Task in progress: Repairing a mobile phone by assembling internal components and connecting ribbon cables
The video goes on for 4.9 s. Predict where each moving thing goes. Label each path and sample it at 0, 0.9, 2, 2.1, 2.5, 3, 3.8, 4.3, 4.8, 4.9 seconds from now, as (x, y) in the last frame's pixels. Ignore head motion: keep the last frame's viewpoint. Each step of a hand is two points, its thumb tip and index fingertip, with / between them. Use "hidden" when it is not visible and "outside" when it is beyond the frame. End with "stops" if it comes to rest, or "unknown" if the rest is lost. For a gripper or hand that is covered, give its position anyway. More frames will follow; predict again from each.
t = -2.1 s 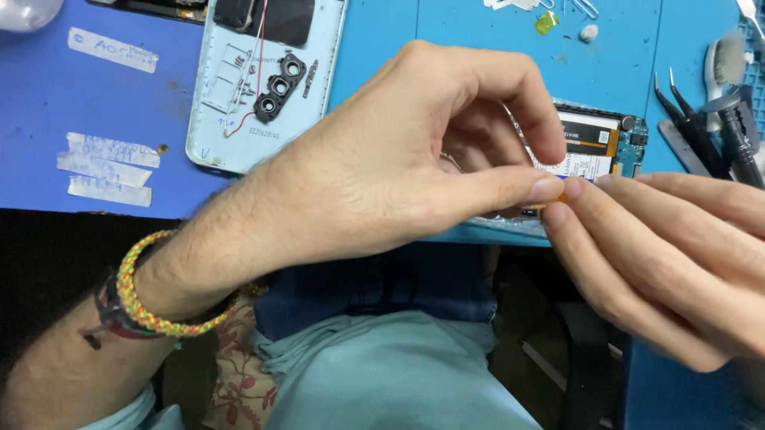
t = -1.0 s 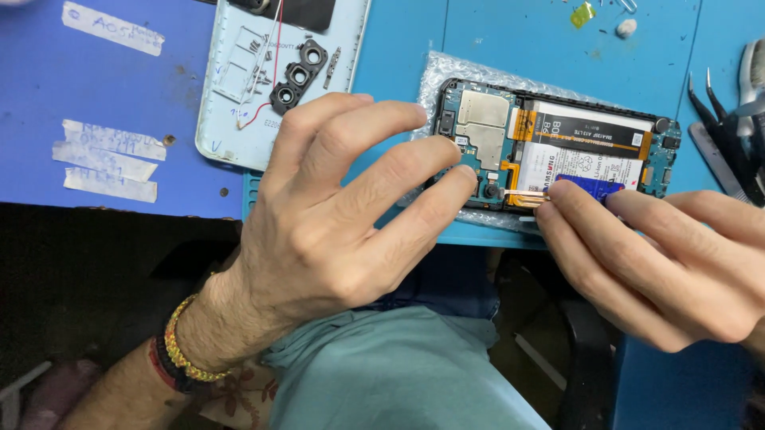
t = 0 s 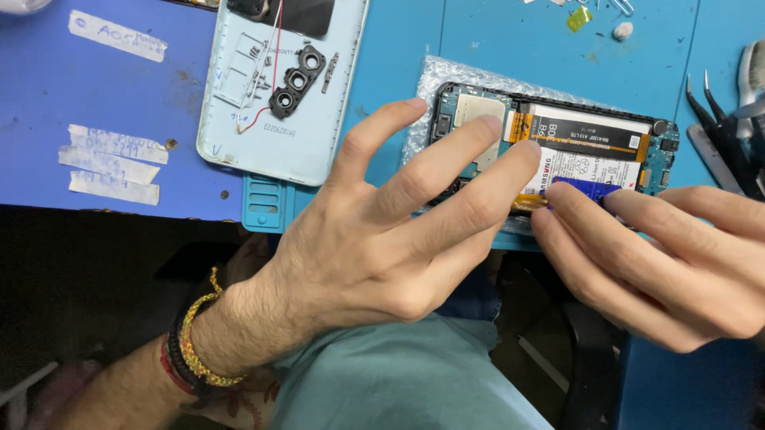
opened smartphone with exposed battery: (552, 158) (554, 154) (555, 155) (555, 155) (554, 155) (554, 156) (570, 166) (559, 173) (596, 150) (605, 142)
small orange ribbon cable: (526, 202) (510, 186) (511, 184) (512, 185) hidden hidden (532, 200) (526, 211) (598, 173) (615, 158)
left hand: (508, 207)/(506, 190) (462, 188)/(489, 179) (488, 184)/(493, 189) (490, 186)/(493, 188) (516, 201)/(505, 196) (513, 202)/(505, 178) (480, 220)/(536, 75) (470, 230)/(560, 80) (538, 196)/(580, 27) (546, 189)/(578, 23)
right hand: (578, 250)/(541, 216) (552, 229)/(524, 200) (565, 231)/(522, 200) (566, 230)/(523, 199) (561, 234)/(522, 200) (566, 234)/(523, 204) (631, 215)/(651, 158) (555, 232)/(607, 129) (632, 201)/(612, 133) (651, 168)/(620, 126)

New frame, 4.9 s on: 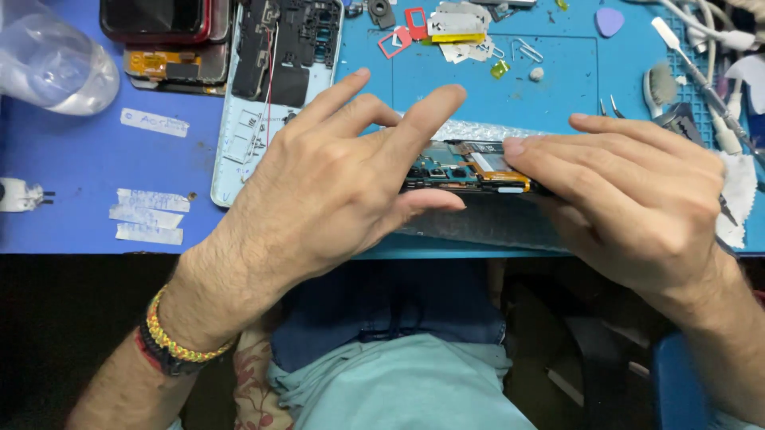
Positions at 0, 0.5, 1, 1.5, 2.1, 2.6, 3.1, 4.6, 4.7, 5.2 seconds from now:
opened smartphone with exposed battery: (490, 167) (496, 168) (489, 168) (486, 165) (485, 162) (486, 158) (484, 159) (486, 161) (486, 162) (496, 126)
small orange ribbon cable: (500, 178) (510, 176) (489, 167) hidden hidden hidden hidden hidden hidden hidden
left hand: (467, 207)/(452, 90) (479, 198)/(490, 130) (471, 180)/(487, 117) (463, 173)/(478, 103) (463, 175)/(461, 77) (464, 169)/(462, 75) (464, 173)/(464, 73) (464, 171)/(466, 75) (464, 171)/(465, 76) (363, 106)/(344, 7)
right hand: (537, 182)/(512, 154) (542, 170)/(511, 156) (517, 191)/(522, 143) (532, 168)/(488, 170) (541, 153)/(492, 162) (536, 144)/(491, 155) (536, 145)/(491, 158) (534, 145)/(494, 154) (540, 143)/(493, 155) (532, 96)/(525, 90)

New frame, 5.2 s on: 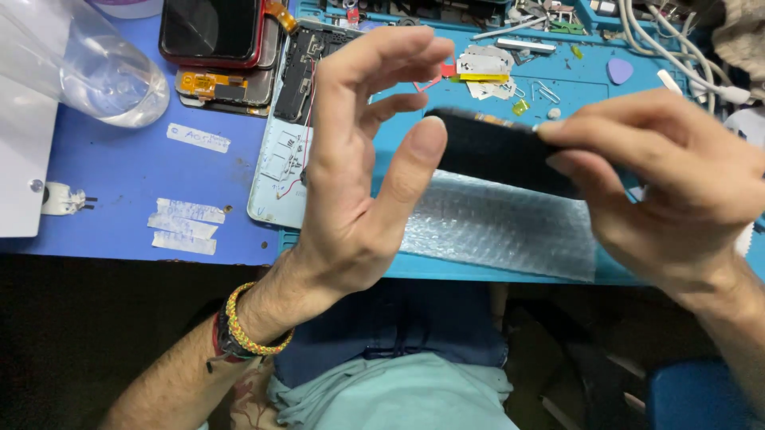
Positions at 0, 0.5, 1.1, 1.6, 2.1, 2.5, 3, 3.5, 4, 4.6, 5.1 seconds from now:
opened smartphone with exposed battery: (526, 155) (526, 69) (517, 84) (527, 84) (523, 184) (500, 211) stops
small orange ribbon cable: hidden hidden hidden hidden (519, 200) (475, 239) stops
left hand: (435, 135)/(419, 49) (441, 143)/(395, 41) (459, 155)/(411, 51) (456, 157)/(410, 54) (416, 142)/(363, 46) (455, 198)/(431, 119) (386, 203)/(406, 202) (377, 199)/(394, 192) (371, 204)/(372, 173) (380, 212)/(399, 210) (384, 213)/(404, 211)
right hand: (564, 131)/(558, 125) (597, 58)/(588, 14) (585, 77)/(583, 32) (593, 79)/(589, 32) (564, 224)/(550, 217) (516, 281)/(523, 259) (460, 209)/(472, 201) (464, 198)/(489, 214) (472, 206)/(481, 211) (487, 230)/(464, 210) (480, 217)/(461, 206)

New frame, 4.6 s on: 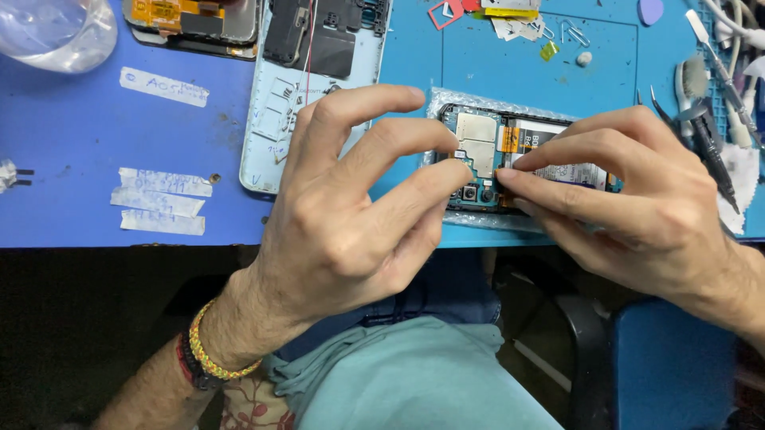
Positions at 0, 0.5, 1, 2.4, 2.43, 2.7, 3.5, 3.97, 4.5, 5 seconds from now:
left hand: (430, 177)/(453, 173) (434, 177)/(457, 174) (433, 172)/(458, 171) (454, 174)/(478, 159) (458, 177)/(481, 157) (472, 193)/(506, 159) (468, 193)/(504, 154) (482, 183)/(501, 151) (476, 189)/(507, 144) (480, 194)/(515, 155)
right hand: (529, 192)/(506, 170) (522, 178)/(501, 165) (562, 162)/(543, 149) (529, 218)/(510, 170) (527, 220)/(510, 172) (598, 61)/(583, 24) outside outside outside outside

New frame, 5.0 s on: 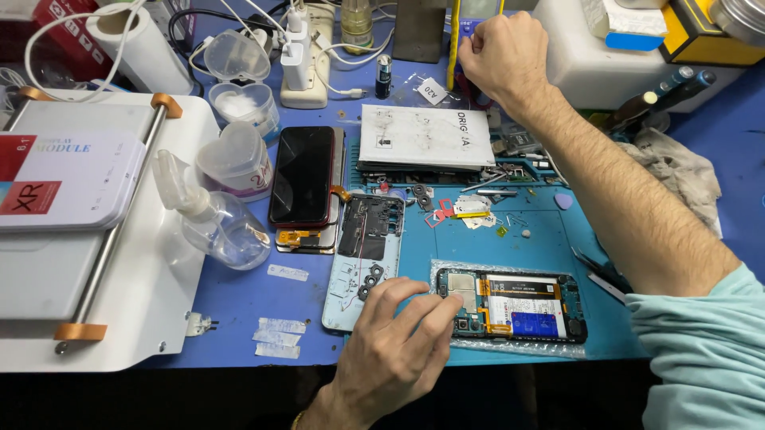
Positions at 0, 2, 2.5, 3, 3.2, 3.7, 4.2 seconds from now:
left hand: (451, 317)/(460, 295) (458, 317)/(457, 308) stops

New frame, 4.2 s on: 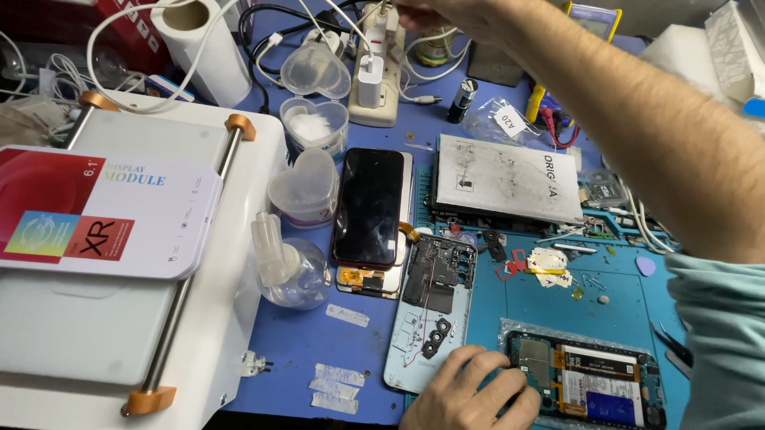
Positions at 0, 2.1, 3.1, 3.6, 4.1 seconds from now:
left hand: (542, 400)/(535, 396) (537, 394)/(531, 395) (558, 417)/(552, 370) (559, 409)/(551, 365) (544, 404)/(544, 377)

